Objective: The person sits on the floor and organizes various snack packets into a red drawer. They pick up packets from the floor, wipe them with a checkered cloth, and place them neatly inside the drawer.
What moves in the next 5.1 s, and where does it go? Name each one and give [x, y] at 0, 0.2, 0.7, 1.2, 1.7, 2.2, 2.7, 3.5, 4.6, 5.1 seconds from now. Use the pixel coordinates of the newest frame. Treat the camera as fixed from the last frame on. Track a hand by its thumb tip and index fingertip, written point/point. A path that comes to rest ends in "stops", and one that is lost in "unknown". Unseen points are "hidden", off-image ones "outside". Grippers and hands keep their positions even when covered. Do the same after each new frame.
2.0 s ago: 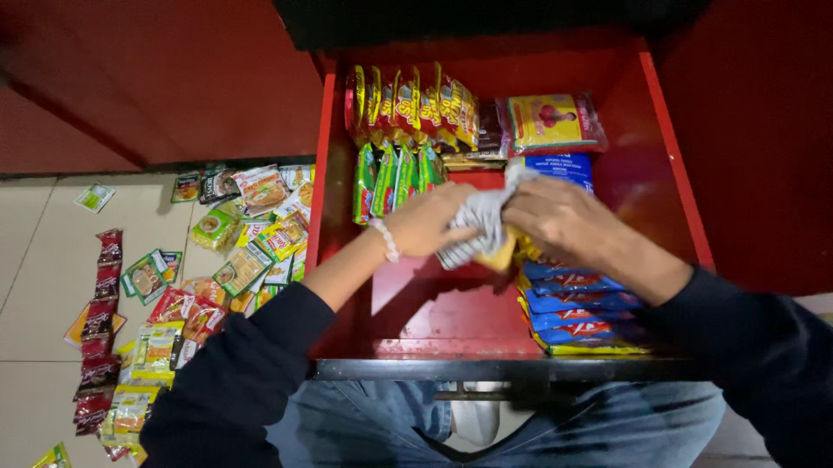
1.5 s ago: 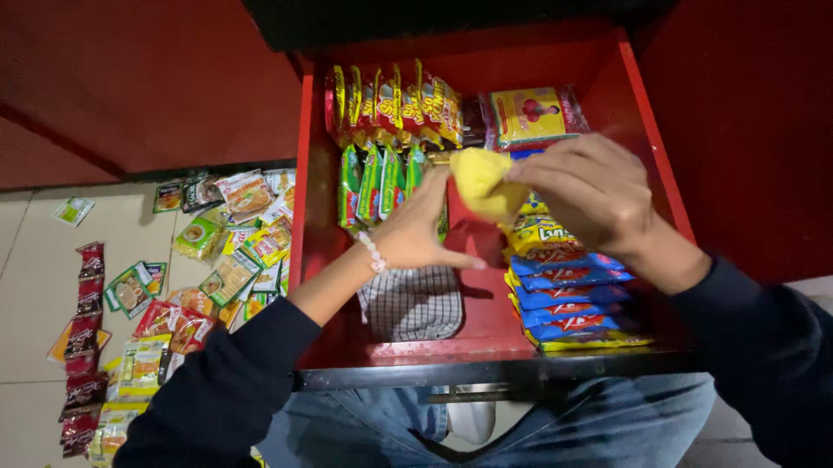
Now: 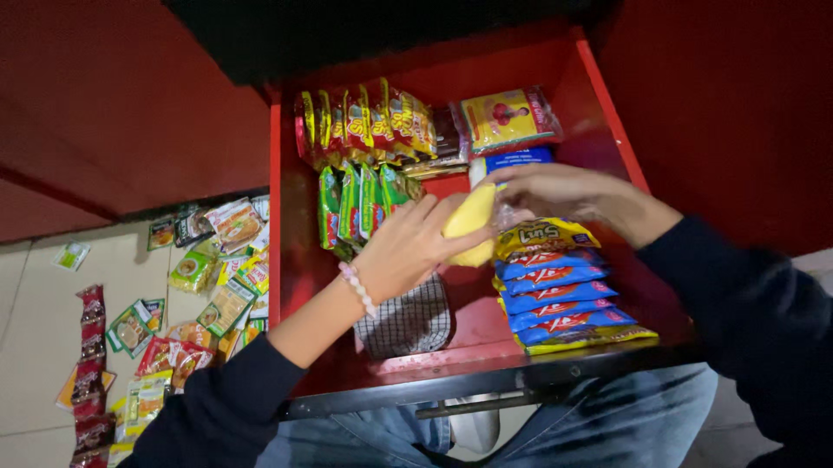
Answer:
small pale yellow bag: [472, 225] [493, 220] [513, 168] [530, 181] [525, 215] [525, 213] [527, 220] stops
left hand: [441, 258]/[501, 225] [465, 231]/[509, 227] [489, 147]/[509, 128] [547, 266]/[515, 214] [542, 293]/[543, 241] [528, 283]/[540, 249] [512, 222]/[491, 213] [540, 236]/[517, 226] [531, 247]/[534, 242] [529, 247]/[531, 245]
right hand: [495, 195]/[472, 193] [490, 177]/[466, 183] [526, 148]/[492, 147] [536, 206]/[516, 162] [541, 235]/[514, 191] [533, 235]/[516, 196] [542, 242]/[517, 202] [544, 225]/[529, 215] [541, 232]/[528, 219] [549, 224]/[530, 209]

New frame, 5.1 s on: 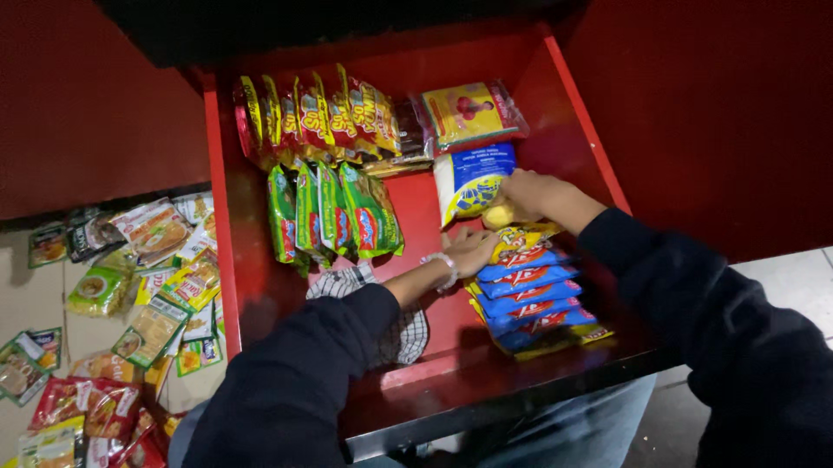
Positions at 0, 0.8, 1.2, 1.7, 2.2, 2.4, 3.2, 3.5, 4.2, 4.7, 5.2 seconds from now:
small pale yellow bag: [498, 214] [505, 214] [504, 216] [518, 209] [513, 211] [511, 211] [506, 213] [502, 215] [493, 213] [493, 223] [492, 234]
left hand: [497, 242]/[496, 238] [546, 281]/[541, 238] [544, 297]/[551, 249] [508, 199]/[505, 197] [490, 235]/[502, 212] [492, 228]/[493, 223] [516, 246]/[495, 215] [505, 214]/[475, 201] [474, 211]/[460, 233] [487, 242]/[483, 255] [432, 267]/[439, 241]
right hand: [516, 219]/[496, 204] [515, 204]/[516, 193] [518, 216]/[514, 205] [537, 204]/[533, 187] [522, 194]/[522, 187] [528, 202]/[526, 190] [499, 216]/[523, 187] [499, 224]/[524, 191] [490, 227]/[514, 198] [499, 230]/[494, 224] [462, 224]/[466, 216]

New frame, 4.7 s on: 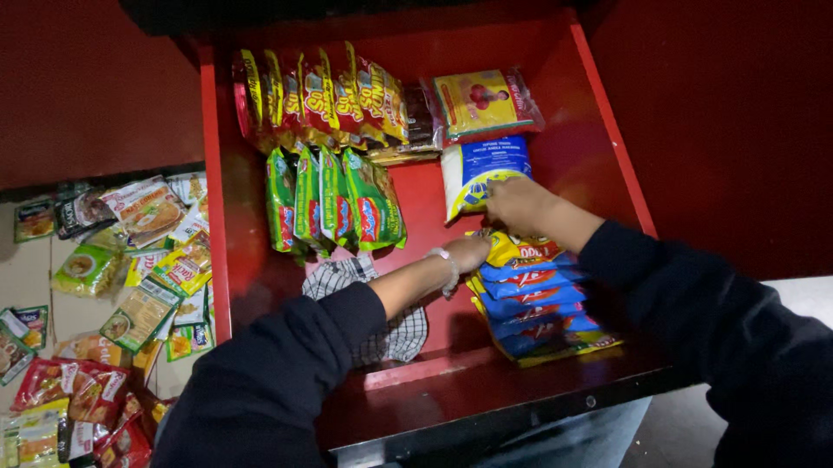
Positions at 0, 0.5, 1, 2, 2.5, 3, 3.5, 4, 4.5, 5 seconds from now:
checkered cloth: [383, 322] [383, 322] [354, 305] [67, 256] [171, 285] [189, 286] [191, 290] [193, 296] [176, 278] [176, 240]
strip of yellow sachets: [39, 437] [39, 437] [39, 437] [23, 440] outside outside outside stops
strip of red seasoning sachets: [72, 387] [72, 387] [72, 387] [72, 387] [72, 387] [72, 387] [72, 387] [71, 374] outside outside
left hand: [490, 237]/[485, 249] [434, 260]/[443, 234] outside outside outside outside outside [58, 404]/[44, 393] outside outside
right hand: [504, 225]/[500, 219] [467, 217]/[472, 210] [362, 363]/[317, 318] outside [104, 317]/[70, 309] [119, 325]/[94, 306] [128, 322]/[104, 307] [118, 331]/[99, 317] [117, 308]/[94, 292] [108, 268]/[94, 238]

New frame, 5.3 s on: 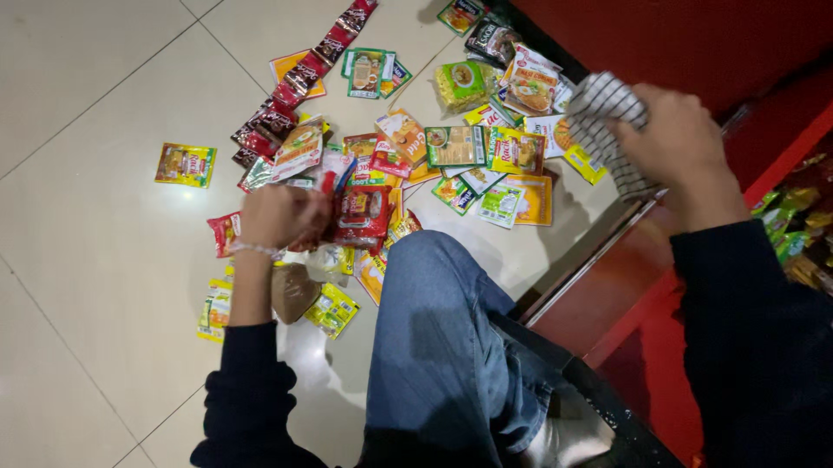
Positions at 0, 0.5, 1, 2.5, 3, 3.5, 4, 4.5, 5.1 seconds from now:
checkered cloth: [607, 127] [656, 75] [682, 82] [677, 38] [679, 68] [674, 60] [772, 39] outside outside
strip of red seasoning sachets: [267, 224] [287, 228] [287, 228] [287, 228] [287, 228] [287, 228] [287, 228] [287, 228] hidden
white and orange seasoning packet: [531, 82] [531, 82] [531, 82] [487, 105] [438, 134] stops
yellow Racik seasoning packet: [485, 118] [485, 118] [485, 118] hidden hidden hidden [549, 68] outside outside
left hand: [320, 195]/[303, 204] [385, 185]/[370, 149] [395, 180]/[378, 162] [453, 72]/[463, 80] [473, 143]/[475, 97] [481, 140]/[463, 130] [535, 69]/[525, 54] outside outside
right hand: [607, 124]/[622, 102] [670, 75]/[691, 61] [685, 74]/[720, 67] [732, 39]/[698, 33] [729, 42]/[715, 48] [730, 34]/[708, 41] outside/[805, 23] outside outside

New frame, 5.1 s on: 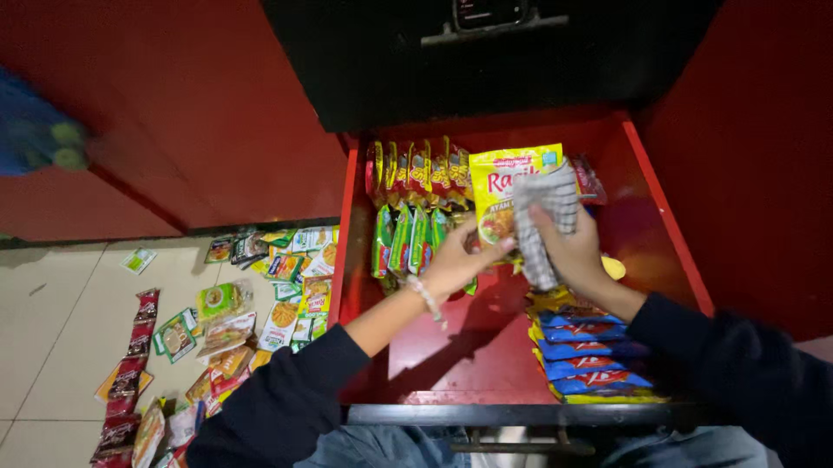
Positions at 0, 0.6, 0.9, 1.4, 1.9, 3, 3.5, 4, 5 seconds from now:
checkered cloth: [544, 221] [562, 197] [620, 144] [510, 240] [551, 227] [540, 247] [575, 202] [630, 158] [544, 214]
yellow Racik seasoning packet: [510, 198] [503, 221] [488, 200] [488, 188] [502, 186] [491, 227] [515, 232] [509, 199] [509, 261]
left hand: [505, 240]/[499, 222] [489, 248]/[485, 231] [474, 232]/[457, 228] [481, 224]/[493, 220] [482, 218]/[455, 195] [497, 261]/[491, 259] [505, 276]/[510, 252] [494, 237]/[500, 225] [510, 264]/[506, 267]
right hand: [530, 215]/[529, 204] [543, 198]/[539, 184] [632, 151]/[618, 140] [492, 262]/[501, 226] [524, 225]/[522, 205] [528, 243]/[519, 226] [561, 184]/[555, 178] [604, 191]/[608, 166] [531, 228]/[531, 200]

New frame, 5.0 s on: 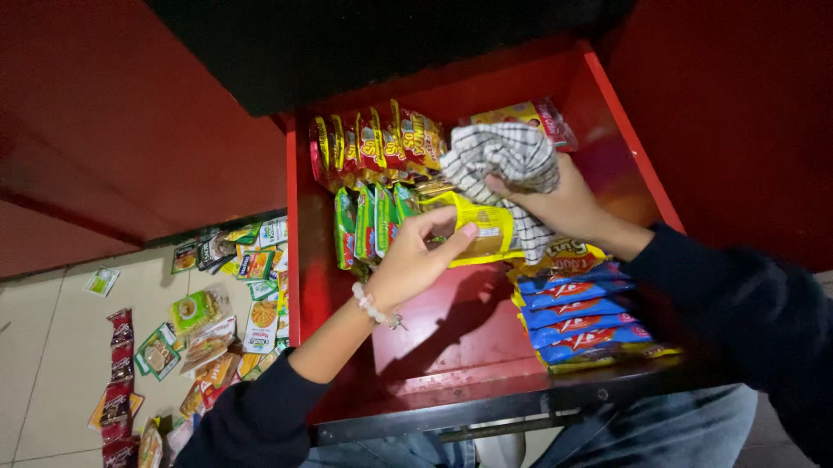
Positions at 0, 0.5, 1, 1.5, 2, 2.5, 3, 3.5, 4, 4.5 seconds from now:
checkered cloth: [504, 169] [509, 188] [507, 191] [506, 195] [505, 197] [507, 194] [500, 203] [501, 203] [520, 166] [523, 168]
yellow Racik seasoning packet: [474, 227] [473, 234] [479, 240] [481, 245] [484, 245] [482, 245] [488, 257] [486, 259] [486, 241] [469, 227]
left hand: [475, 232]/[472, 235] [469, 219]/[471, 238] [471, 222]/[458, 249] [474, 225]/[480, 237] [479, 236]/[471, 246] [473, 229]/[474, 233] [486, 251]/[477, 244] [482, 253]/[483, 240] [476, 242]/[484, 227] [466, 224]/[463, 210]
right hand: [491, 188]/[487, 155] [500, 226]/[486, 171] [492, 224]/[484, 181] [495, 239]/[482, 184] [500, 224]/[479, 178] [492, 229]/[479, 180] [490, 232]/[475, 190] [487, 225]/[475, 188] [503, 197]/[501, 145] [509, 180]/[508, 152]

